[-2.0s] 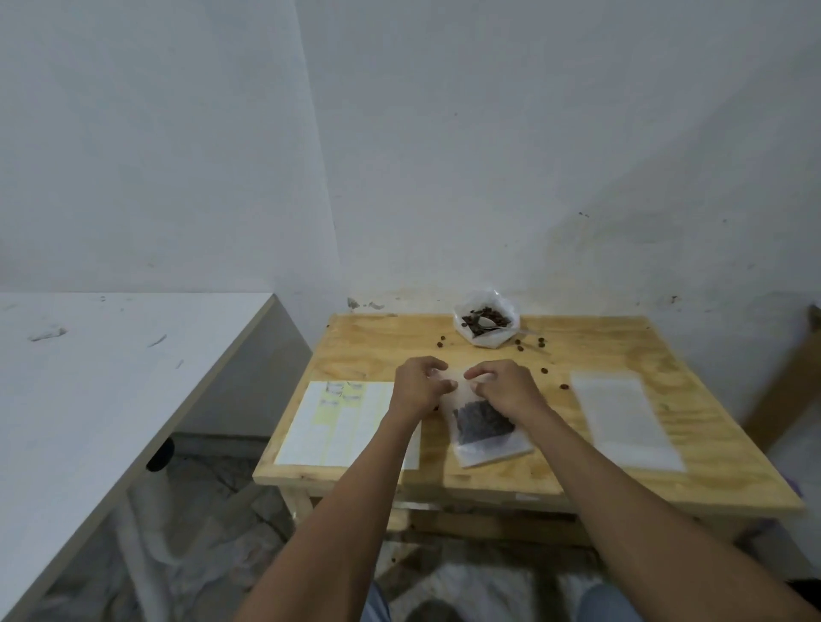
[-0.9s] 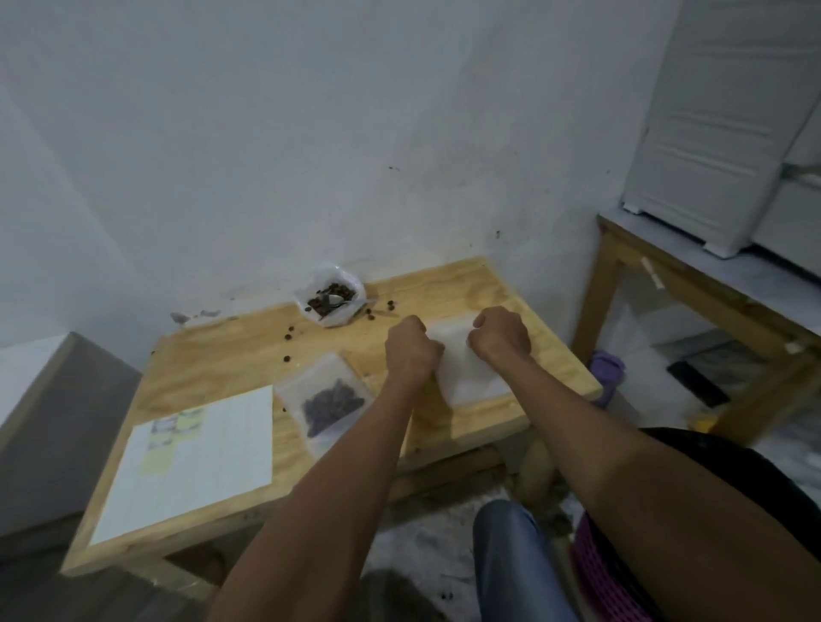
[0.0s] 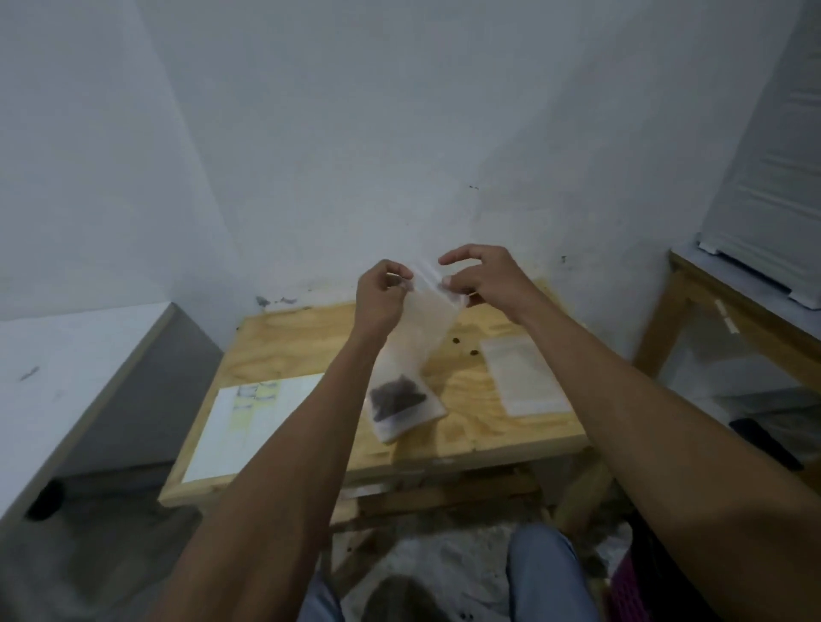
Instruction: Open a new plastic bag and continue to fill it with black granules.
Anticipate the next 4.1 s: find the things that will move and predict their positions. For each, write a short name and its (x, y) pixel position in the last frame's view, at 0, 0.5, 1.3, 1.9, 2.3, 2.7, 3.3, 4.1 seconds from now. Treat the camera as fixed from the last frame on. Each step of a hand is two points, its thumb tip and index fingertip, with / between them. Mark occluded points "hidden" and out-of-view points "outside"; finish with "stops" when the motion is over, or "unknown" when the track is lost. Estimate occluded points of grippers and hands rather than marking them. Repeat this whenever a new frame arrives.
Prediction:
translucent plastic zip bag: (418, 321) (363, 306) (371, 301) (372, 310) (360, 282) (342, 276) (335, 301) (354, 317)
left hand: (403, 293)/(411, 284) (365, 262)/(343, 273) (355, 286)/(356, 272) (350, 302)/(361, 280) (360, 286)/(356, 250) (384, 287)/(333, 226) (377, 308)/(341, 254) (386, 287)/(367, 271)
right hand: (445, 286)/(443, 269) (372, 287)/(380, 269) (367, 277)/(359, 271) (385, 290)/(371, 275) (391, 272)/(375, 253) (375, 256)/(359, 240) (390, 251)/(386, 252) (429, 295)/(422, 294)

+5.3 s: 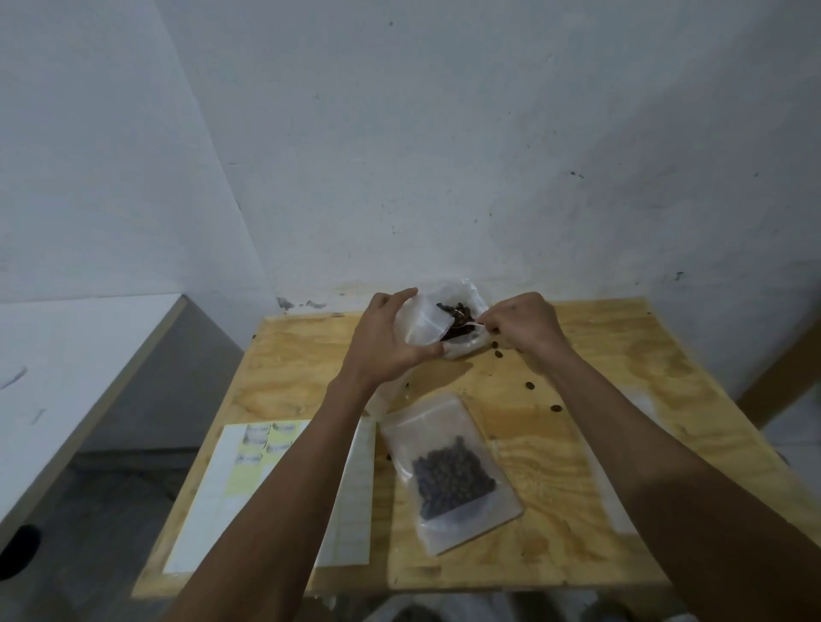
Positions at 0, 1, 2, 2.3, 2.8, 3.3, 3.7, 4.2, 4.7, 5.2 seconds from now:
translucent plastic zip bag: (413, 336) (434, 337) (418, 340) (416, 340) (416, 358) (415, 355) (413, 339) (404, 333) (391, 331) (402, 339)
metal spoon: (467, 324) (466, 330) (456, 304) (444, 307) (475, 326) (472, 329) (454, 300) (461, 301) (456, 330) (490, 355)
left hand: (448, 345)/(415, 290) (473, 351)/(439, 292) (454, 353)/(420, 295) (456, 351)/(419, 292) (467, 324)/(437, 280) (459, 327)/(430, 280) (448, 353)/(415, 295) (443, 339)/(403, 281) (438, 322)/(389, 265) (452, 314)/(391, 252)
right hand: (484, 327)/(489, 328) (491, 331)/(481, 330) (493, 314)/(506, 321) (481, 305)/(471, 308) (498, 335)/(487, 332) (488, 332)/(492, 338) (492, 310)/(500, 306) (507, 303)/(491, 317) (497, 326)/(485, 330) (445, 284)/(443, 270)

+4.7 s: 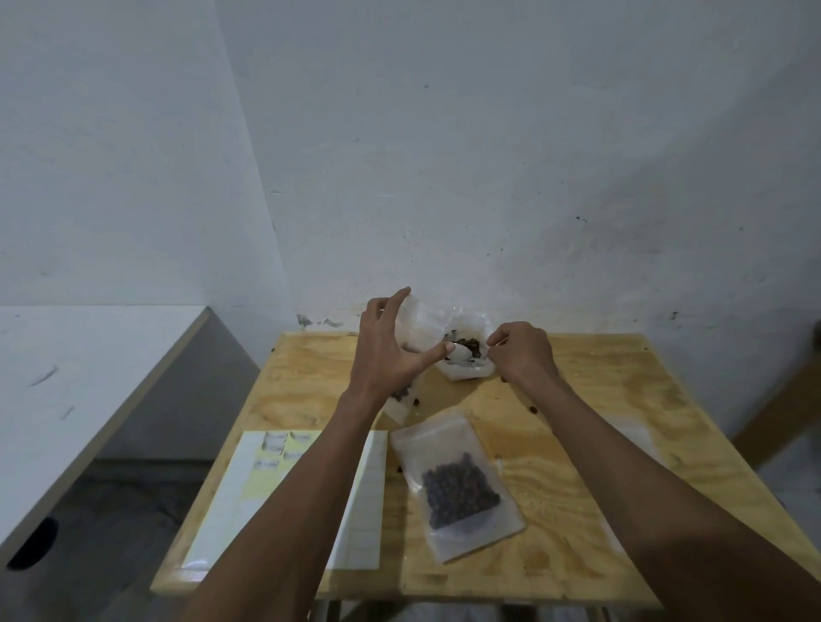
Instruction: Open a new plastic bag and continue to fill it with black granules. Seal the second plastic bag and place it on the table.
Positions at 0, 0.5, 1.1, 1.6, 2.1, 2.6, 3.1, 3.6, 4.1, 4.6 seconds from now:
translucent plastic zip bag: (410, 349) (424, 355) (451, 347) (432, 358) (432, 383) (447, 478) (456, 486) stops
translucent plastic zip bag: (635, 449) (635, 449) (635, 449) (635, 449) (635, 449) (635, 449) (635, 449) (636, 488) (635, 479) (563, 391)
metal spoon: (467, 353) (493, 376) stops
left hand: (452, 344)/(408, 290) (466, 337)/(413, 278) (437, 266)/(428, 237) (417, 265)/(414, 249) (394, 298)/(404, 274) (409, 425)/(412, 409) (443, 405)/(433, 394) (587, 439)/(579, 439) (597, 431)/(588, 426) (538, 349)/(556, 335)
right hand: (504, 352)/(493, 355) (461, 309)/(460, 296) (459, 251)/(461, 241) (458, 262)/(454, 237) (456, 289)/(445, 270) (452, 426)/(440, 402) (471, 410)/(470, 399) (666, 456)/(683, 473) (668, 438)/(674, 427) (612, 329)/(630, 323)

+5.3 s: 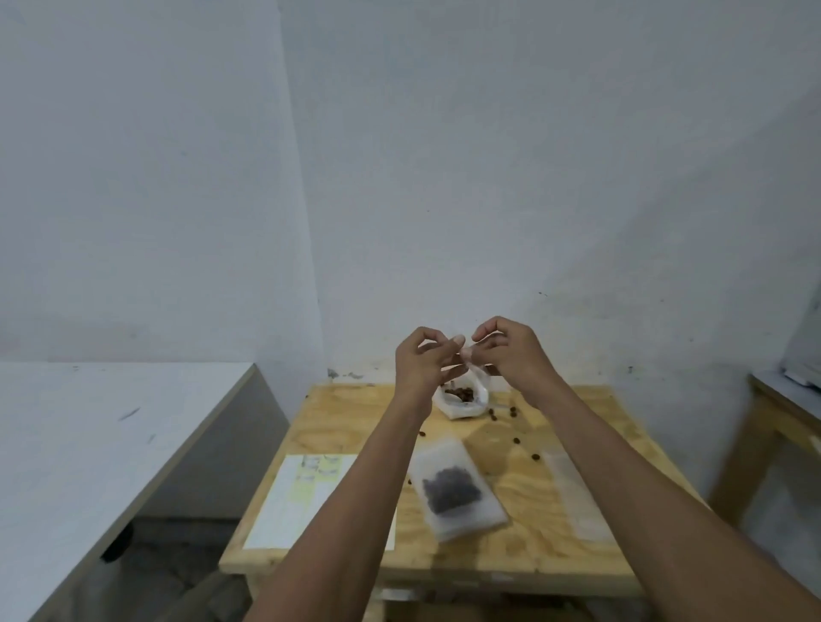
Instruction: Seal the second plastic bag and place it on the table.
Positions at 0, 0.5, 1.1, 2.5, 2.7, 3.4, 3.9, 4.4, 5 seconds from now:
translucent plastic zip bag: (467, 359) (445, 363) (449, 388) (400, 351) (411, 342) (444, 332) (445, 322) (444, 320) (433, 334)
metal spoon: (468, 403) (468, 403) (468, 403) (468, 403) (460, 396) (472, 378) (472, 383) (461, 394) (459, 369)
left hand: (463, 342)/(448, 347) (444, 355)/(454, 347) (436, 369)/(447, 355) (437, 404)/(404, 356) (441, 405)/(408, 361) (463, 388)/(440, 364) (460, 368)/(447, 357) (458, 358)/(444, 354) (453, 400)/(422, 365)
right hand: (465, 356)/(478, 345) (461, 357)/(455, 352) (458, 369)/(444, 359) (489, 373)/(486, 370) (485, 393)/(490, 387) (499, 388)/(489, 381) (492, 394)/(484, 384) (473, 393)/(472, 402) (483, 374)/(473, 376)

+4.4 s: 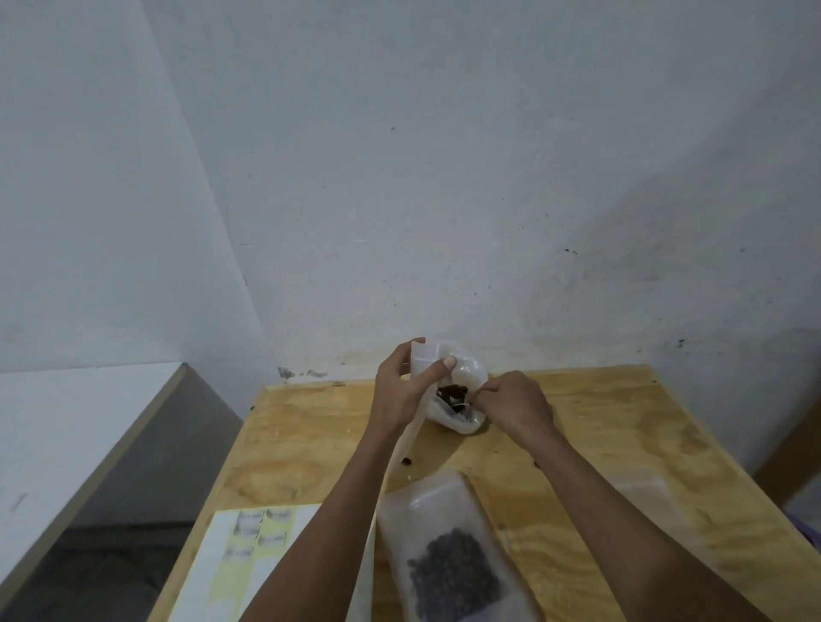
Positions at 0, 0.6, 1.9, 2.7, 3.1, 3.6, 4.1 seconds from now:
translucent plastic zip bag: (416, 410) (410, 405) (410, 414) (418, 405) (432, 406) (419, 406) (412, 409)
metal spoon: (459, 404) (455, 374) (456, 396) (453, 374) (453, 382) (451, 393) (434, 379)
left hand: (452, 359)/(431, 346) (448, 420)/(403, 362) (451, 362)/(438, 355) (455, 415)/(405, 358) (480, 404)/(427, 345) (456, 413)/(413, 355) (451, 423)/(409, 365)
right hand: (475, 398)/(474, 410) (488, 375)/(475, 378) (483, 399)/(476, 404) (489, 373)/(479, 376) (471, 408)/(464, 413) (472, 403)/(479, 412) (467, 378)/(461, 386)

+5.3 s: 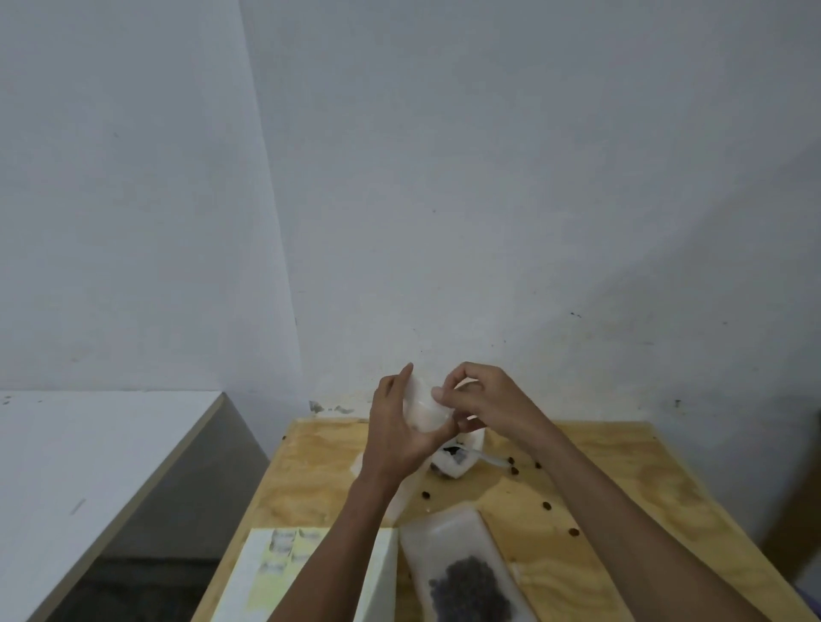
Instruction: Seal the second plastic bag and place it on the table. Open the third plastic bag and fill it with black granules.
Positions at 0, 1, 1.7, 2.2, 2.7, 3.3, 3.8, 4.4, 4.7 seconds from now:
translucent plastic zip bag: (423, 417) (468, 516) (452, 532) (449, 554) (461, 598) (485, 611) stops
translucent plastic zip bag: (652, 606) (652, 606) (652, 606) (652, 606) (652, 606) (652, 606) outside (631, 533) (549, 505)
left hand: (462, 417)/(409, 365) (448, 392)/(446, 382) (423, 409)/(430, 395) (398, 457)/(417, 438) (419, 527)/(426, 510) (537, 483)/(537, 473) (611, 552)/(617, 564) (569, 481)/(593, 467) (523, 442)/(536, 437)
right hand: (434, 393)/(446, 398) (460, 392)/(459, 384) (470, 409)/(463, 390) (446, 452)/(442, 427) (452, 527)/(453, 498) (575, 487)/(568, 476) (686, 553)/(692, 579) (660, 442)/(677, 457) (572, 452)/(571, 427)

